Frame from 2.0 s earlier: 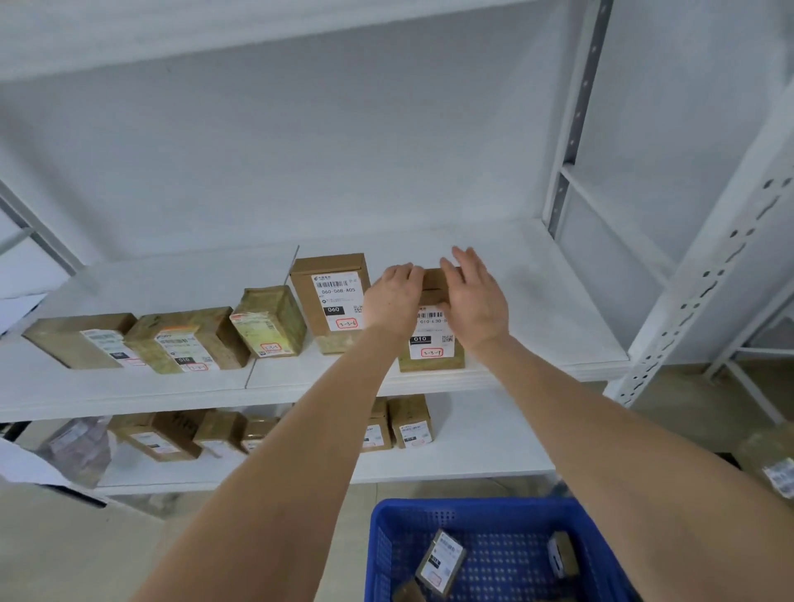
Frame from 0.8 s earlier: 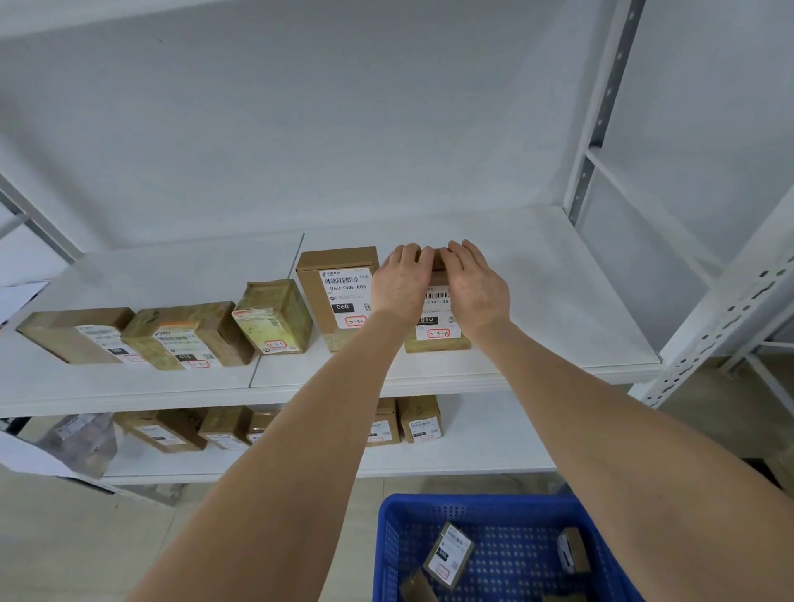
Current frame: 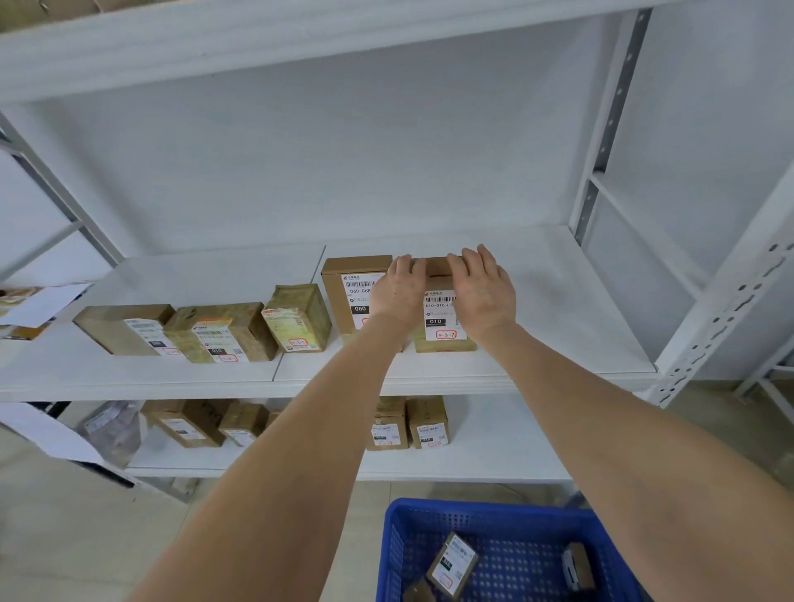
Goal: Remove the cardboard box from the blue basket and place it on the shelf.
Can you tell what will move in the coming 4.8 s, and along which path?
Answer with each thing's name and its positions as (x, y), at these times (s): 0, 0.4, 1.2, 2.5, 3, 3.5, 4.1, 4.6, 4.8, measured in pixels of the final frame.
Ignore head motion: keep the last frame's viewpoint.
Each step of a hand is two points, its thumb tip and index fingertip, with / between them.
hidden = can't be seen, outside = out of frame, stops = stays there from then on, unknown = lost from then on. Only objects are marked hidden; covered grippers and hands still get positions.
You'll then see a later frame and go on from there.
small cardboard box, 010 label: (453, 565) (453, 565) (453, 565) (471, 578) (477, 502) (494, 482) (473, 473) (214, 362) (17, 265)
left hand: (405, 298)/(417, 256) (406, 336)/(414, 291) (439, 515)/(440, 488) (458, 578)/(453, 575) (455, 514)/(447, 493) (461, 491)/(456, 468) (430, 496)/(424, 452) (170, 351)/(185, 305) outside
right hand: (463, 291)/(456, 250) (464, 340)/(452, 292) (490, 519)/(479, 483) (483, 585)/(482, 580) (485, 528)/(484, 519) (509, 513)/(511, 502) (500, 522)/(493, 477) (251, 426)/(276, 349) (20, 310)/(142, 246)

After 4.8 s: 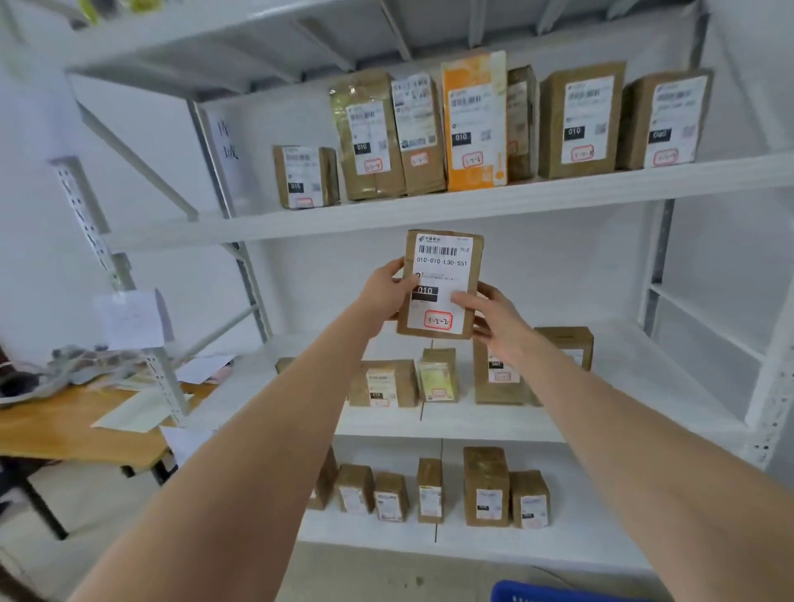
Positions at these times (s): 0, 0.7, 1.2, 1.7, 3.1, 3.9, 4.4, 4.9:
small cardboard box, 010 label: (440, 283) (283, 146) (221, 137) (248, 161) (260, 182) (272, 180) (283, 180) (281, 177)
left hand: (415, 278)/(411, 261) (246, 134)/(256, 133) (181, 129)/(198, 135) (204, 154)/(212, 149) (223, 169)/(213, 122) (230, 164)/(233, 139) (238, 164)/(242, 142) (230, 163)/(233, 132)
right hand: (447, 298)/(465, 284) (287, 153)/(313, 146) (219, 143)/(238, 136) (237, 167)/(248, 165) (231, 177)/(225, 122) (248, 191)/(238, 159) (257, 191)/(247, 160) (254, 188)/(245, 154)

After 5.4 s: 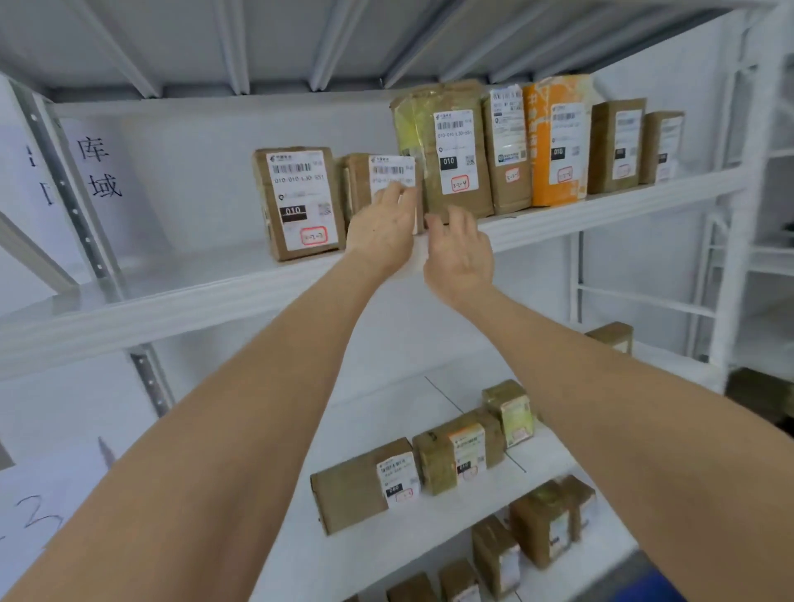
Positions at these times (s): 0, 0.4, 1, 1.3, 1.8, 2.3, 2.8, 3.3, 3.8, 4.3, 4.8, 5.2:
long flat cardboard box, 010 label: hidden outside outside outside outside outside outside outside (716, 528) (785, 458) outside (789, 434)
left hand: (396, 221)/(408, 185) (570, 365)/(578, 332) (785, 568)/(772, 540) (786, 569)/(775, 551) (790, 584)/(775, 566) outside outside (720, 593)/outside (730, 533)/(722, 543) (791, 442)/(745, 423) (768, 392)/(713, 395) (745, 396)/(708, 388)
right hand: (439, 256)/(432, 216) (598, 377)/(601, 348) outside outside outside outside outside (741, 585)/(748, 591) (760, 533)/(752, 536) outside/(759, 399) outside/(793, 424) outside

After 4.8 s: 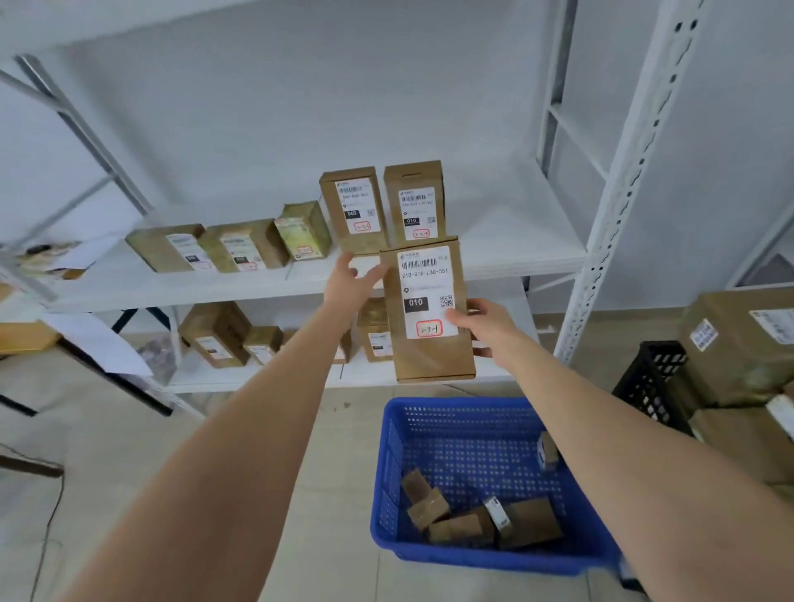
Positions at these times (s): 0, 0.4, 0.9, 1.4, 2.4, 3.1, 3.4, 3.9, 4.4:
long flat cardboard box, 010 label: (428, 310) (377, 304) (335, 307) (283, 311) (143, 278) (100, 260) (84, 251) stops
left hand: (385, 261)/(352, 250) (339, 255)/(333, 240) (295, 261)/(291, 238) (232, 273)/(239, 249) (112, 243)/(107, 235) (79, 222)/(75, 215) (64, 220)/(66, 198) (59, 232)/(52, 209) (62, 234)/(64, 212)
right hand: (443, 314)/(452, 307) (396, 337)/(402, 328) (362, 363)/(363, 347) (310, 362)/(314, 347) (161, 312)/(178, 305) (102, 295)/(129, 288) (91, 284)/(116, 277) (102, 277)/(121, 263) (107, 277)/(128, 263)

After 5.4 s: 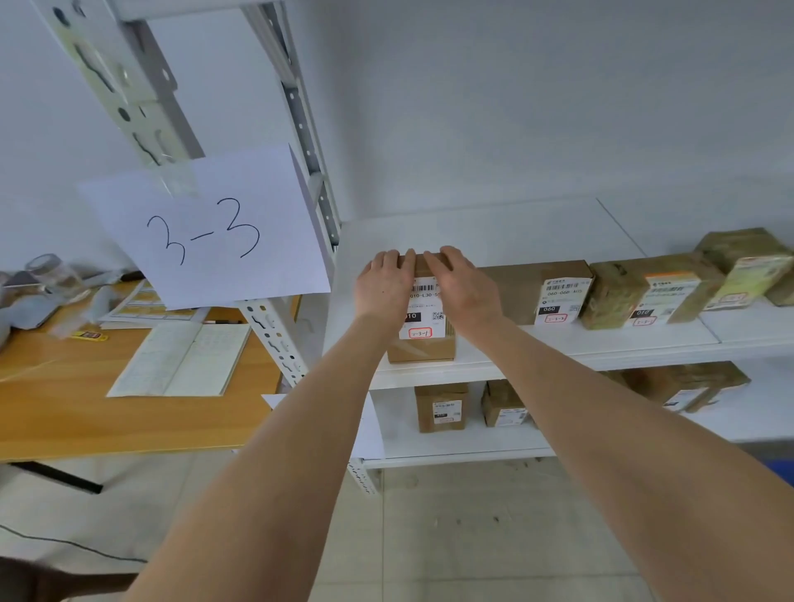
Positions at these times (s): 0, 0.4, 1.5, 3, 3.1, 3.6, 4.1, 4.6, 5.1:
long flat cardboard box, 010 label: (422, 310) (421, 301) (425, 286) hidden hidden hidden hidden hidden hidden
taped cardboard box, 060 label: outside outside outside outside outside outside outside (777, 574) outside
left hand: (403, 297)/(406, 243) (403, 285)/(407, 233) (405, 274)/(410, 220) outside outside outside (782, 592)/(755, 589) (791, 573)/(791, 585) outside
right hand: (439, 287)/(430, 247) (439, 278)/(431, 238) (458, 274)/(455, 223) outside outside outside outside outside outside

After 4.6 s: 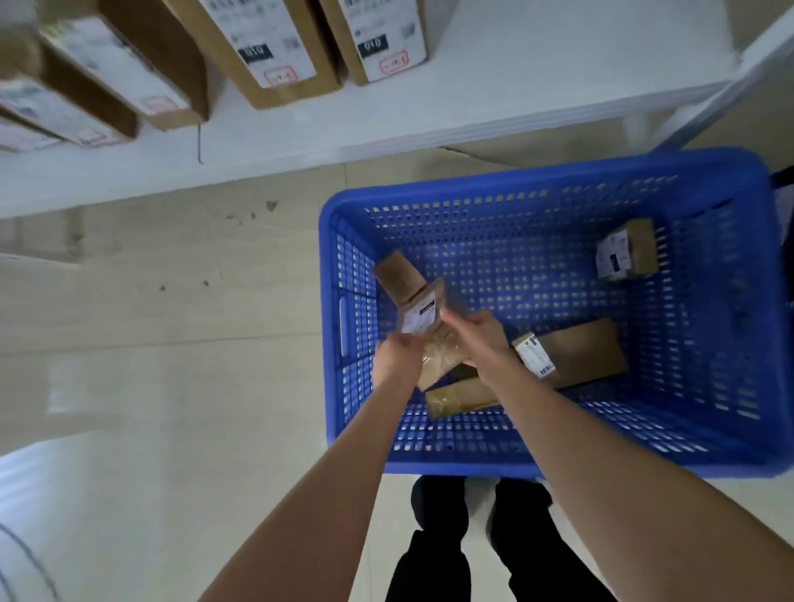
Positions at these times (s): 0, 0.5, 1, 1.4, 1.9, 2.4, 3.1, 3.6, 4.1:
taped cardboard box, 060 label: (434, 333) (444, 227) hidden hidden hidden hidden hidden hidden hidden
left hand: (412, 337)/(415, 350) (388, 227)/(343, 253) unknown
right hand: (434, 305)/(450, 325) (573, 312)/(516, 277) unknown

